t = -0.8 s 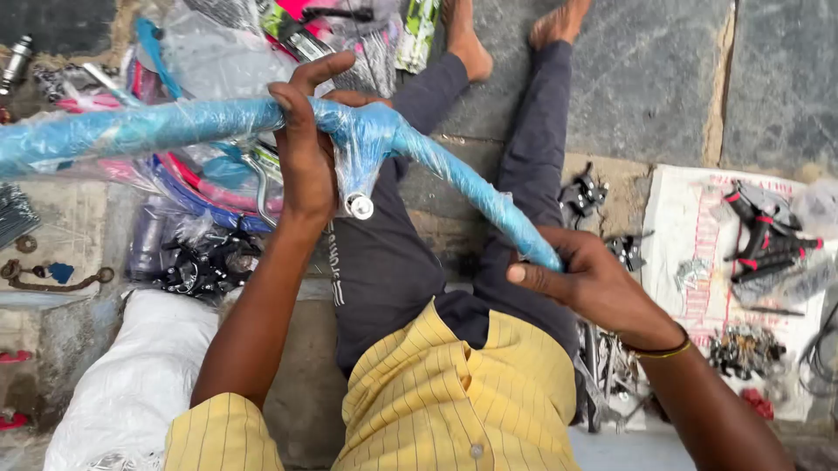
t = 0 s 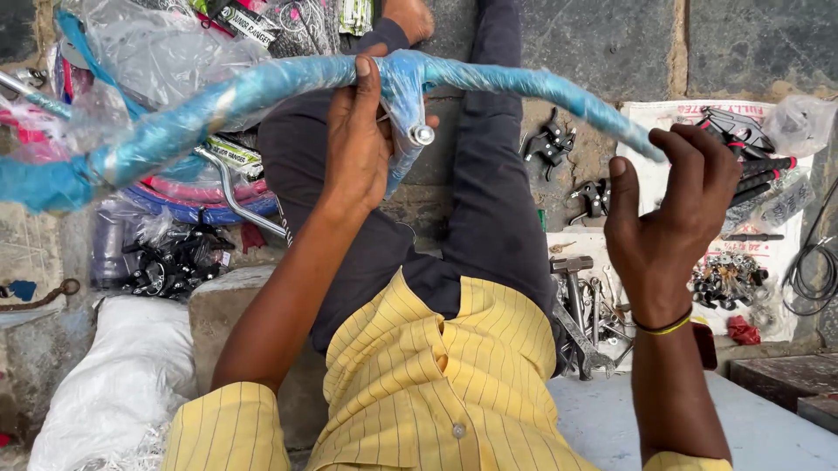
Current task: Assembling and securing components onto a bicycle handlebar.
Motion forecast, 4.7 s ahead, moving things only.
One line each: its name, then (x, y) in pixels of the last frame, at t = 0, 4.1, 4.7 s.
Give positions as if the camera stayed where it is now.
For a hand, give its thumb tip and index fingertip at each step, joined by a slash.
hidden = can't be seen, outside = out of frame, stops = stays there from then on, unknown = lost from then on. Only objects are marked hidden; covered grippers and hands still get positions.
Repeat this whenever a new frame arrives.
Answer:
blue plastic-wrapped handlebar with stem: (403, 76) hidden (412, 250)
metal socket wrench: hidden (657, 276) (545, 187)
right hand: (607, 165)/(646, 148) (655, 282)/(645, 273) (555, 235)/(541, 226)

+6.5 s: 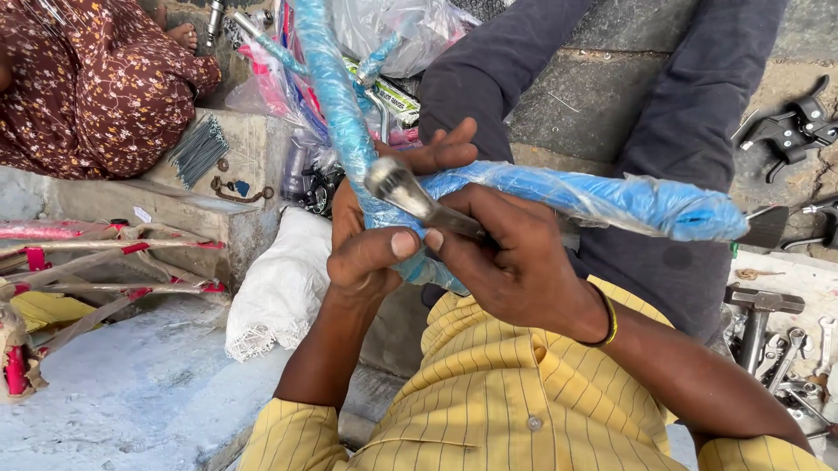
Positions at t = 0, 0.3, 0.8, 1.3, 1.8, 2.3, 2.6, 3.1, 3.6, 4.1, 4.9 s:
blue plastic-wrapped handlebar with stem: (393, 209) (395, 203) (399, 204) (410, 212) (407, 199) (406, 205) (415, 213) (431, 218) (424, 209) (424, 207) (410, 205)
metal socket wrench: (439, 213) (424, 188) (416, 225) (452, 252) (475, 174) (457, 186) (453, 187) (448, 371) (507, 318) (473, 254) (452, 190)
left hand: (410, 243)/(421, 176) (402, 230)/(419, 165) (388, 224)/(401, 189) (397, 196)/(400, 178) (379, 182)/(395, 169) (383, 199)/(396, 172) (396, 203)/(411, 173) (409, 207)/(421, 188) (452, 245)/(424, 168) (442, 254)/(429, 176) (423, 226)/(424, 156)
right hand: (431, 244)/(434, 225) (441, 205)/(449, 193) (426, 237)/(427, 212) (430, 230)/(435, 221) (445, 230)/(453, 222) (426, 239)/(429, 217) (433, 237)/(447, 239) (435, 269)/(440, 263) (468, 259)/(473, 247) (452, 243)/(460, 222) (463, 194)/(475, 189)

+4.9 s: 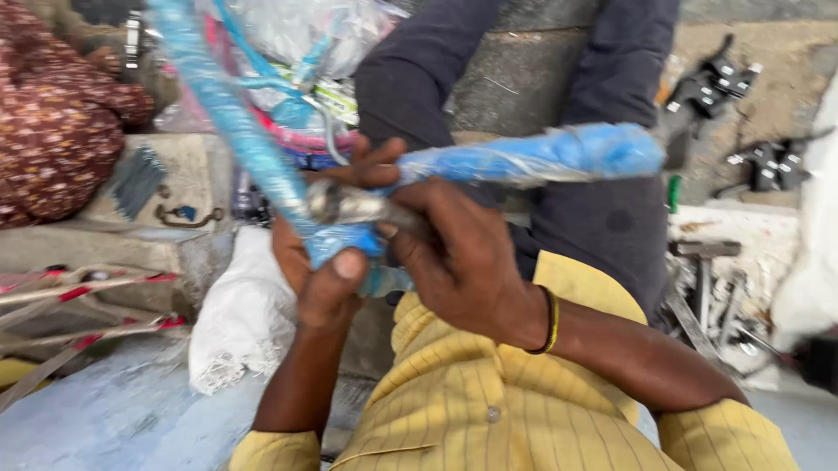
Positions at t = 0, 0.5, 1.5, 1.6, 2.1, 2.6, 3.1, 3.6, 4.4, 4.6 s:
blue plastic-wrapped handlebar with stem: (343, 235) (272, 135) (290, 170) (295, 182) (302, 222) (307, 224) (305, 188) (312, 169) (348, 189) (348, 198)
metal socket wrench: (386, 212) (519, 87) hidden hidden hidden hidden hidden hidden hidden hidden
thin metal wire pin: (500, 86) (500, 86) (473, 141) (442, 190) (345, 220) (341, 218) (336, 216) (349, 201) (336, 87) (386, 168)
left hand: (358, 255)/(350, 184) (273, 145)/(259, 117) (296, 184)/(280, 152) (298, 200)/(286, 164) (307, 252)/(294, 203) (313, 249)/(305, 209) (284, 203)/(295, 173) (292, 185)/(302, 151) (349, 214)/(346, 156) (347, 225)/(344, 163)
right hand: (398, 214)/(409, 208) (523, 103)/(532, 105) (482, 136)/(476, 126) (465, 179)/(446, 164) (379, 228)/(354, 208) (352, 228)/(343, 221) (365, 227)/(345, 214) (366, 212)/(357, 200) (362, 121)/(359, 108) (401, 172)/(400, 163)

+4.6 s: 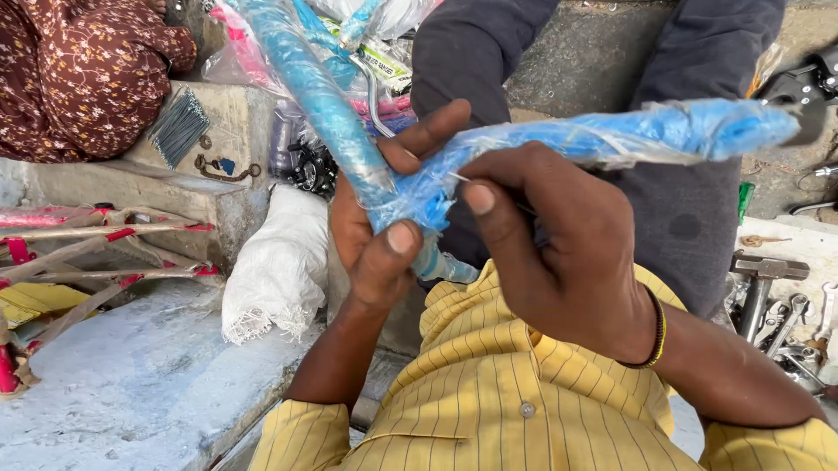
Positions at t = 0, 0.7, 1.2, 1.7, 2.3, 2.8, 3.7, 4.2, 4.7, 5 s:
blue plastic-wrapped handlebar with stem: (412, 200) (396, 180) (397, 188) (392, 199) (405, 192) (407, 182) (386, 173) (386, 177) stops
thin metal wire pin: (461, 178) hidden hidden (419, 242) hidden hidden (405, 200) (409, 205) (394, 192) (452, 220)
left hand: (409, 228)/(413, 163) (403, 206)/(402, 107) (394, 202)/(397, 150) (382, 205)/(382, 159) (390, 200)/(397, 155) (383, 187)/(391, 153) (363, 174)/(369, 136) (365, 182)/(372, 143) (373, 181)/(387, 145) (368, 182)/(385, 150)
right hand: (475, 184)/(475, 176) (455, 185)/(420, 162) (470, 227)/(432, 194) (437, 245)/(424, 235) (426, 248)/(423, 243) (439, 250)/(420, 241) (421, 203)/(423, 193) (420, 207)/(426, 200) (413, 198)/(419, 183) (430, 221)/(444, 193)

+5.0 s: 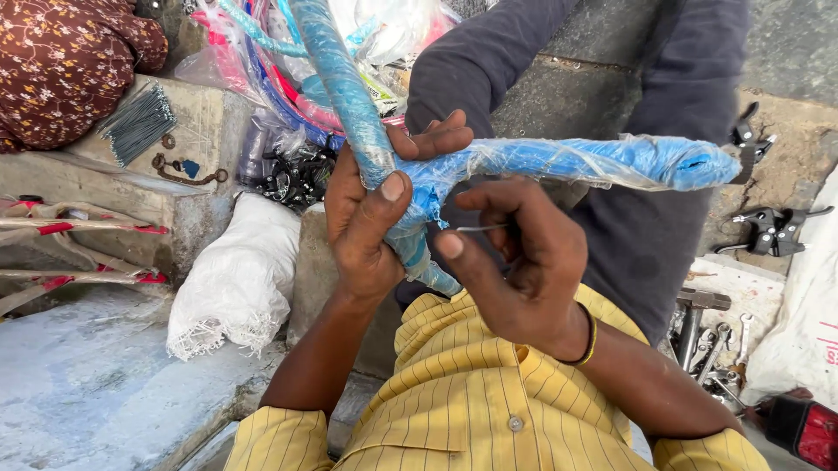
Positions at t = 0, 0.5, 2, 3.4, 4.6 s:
blue plastic-wrapped handlebar with stem: (419, 183) (429, 184) (454, 165) (487, 150) (493, 136)
thin metal wire pin: (474, 229) (488, 244) (464, 278) (563, 177) hidden
left hand: (398, 182)/(415, 152) (417, 188)/(435, 151) (435, 151)/(460, 130) (508, 174)/(462, 99) (495, 168)/(468, 102)
right hand: (451, 228)/(468, 202) (455, 217)/(463, 214) (439, 225)/(444, 216) (545, 151)/(540, 135) (555, 169)/(548, 160)

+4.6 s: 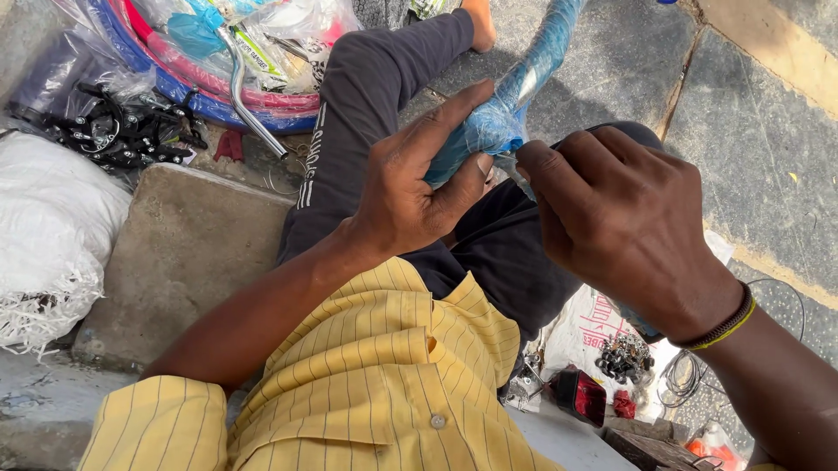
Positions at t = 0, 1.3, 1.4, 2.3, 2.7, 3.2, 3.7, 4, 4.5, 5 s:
blue plastic-wrapped handlebar with stem: (495, 127) (494, 137) (494, 137) (504, 148) (503, 157) (506, 153) (504, 148) (504, 140) (515, 96) (583, 46)
left hand: (484, 157)/(482, 85) (490, 170)/(488, 102) (492, 170)/(486, 105) (490, 172)/(509, 121) (508, 199)/(516, 130) (504, 187)/(518, 132) (509, 185)/(520, 131) (490, 160)/(500, 111) (501, 91)/(512, 68) outside
right hand: (533, 170)/(532, 162) (546, 182)/(545, 183) (536, 178)/(536, 177) (559, 162)/(545, 164) (546, 170)/(547, 167) (560, 161)/(546, 165) (543, 163)/(542, 165) (541, 145)/(547, 154) (626, 133)/(645, 114) (570, 91)/(584, 73)

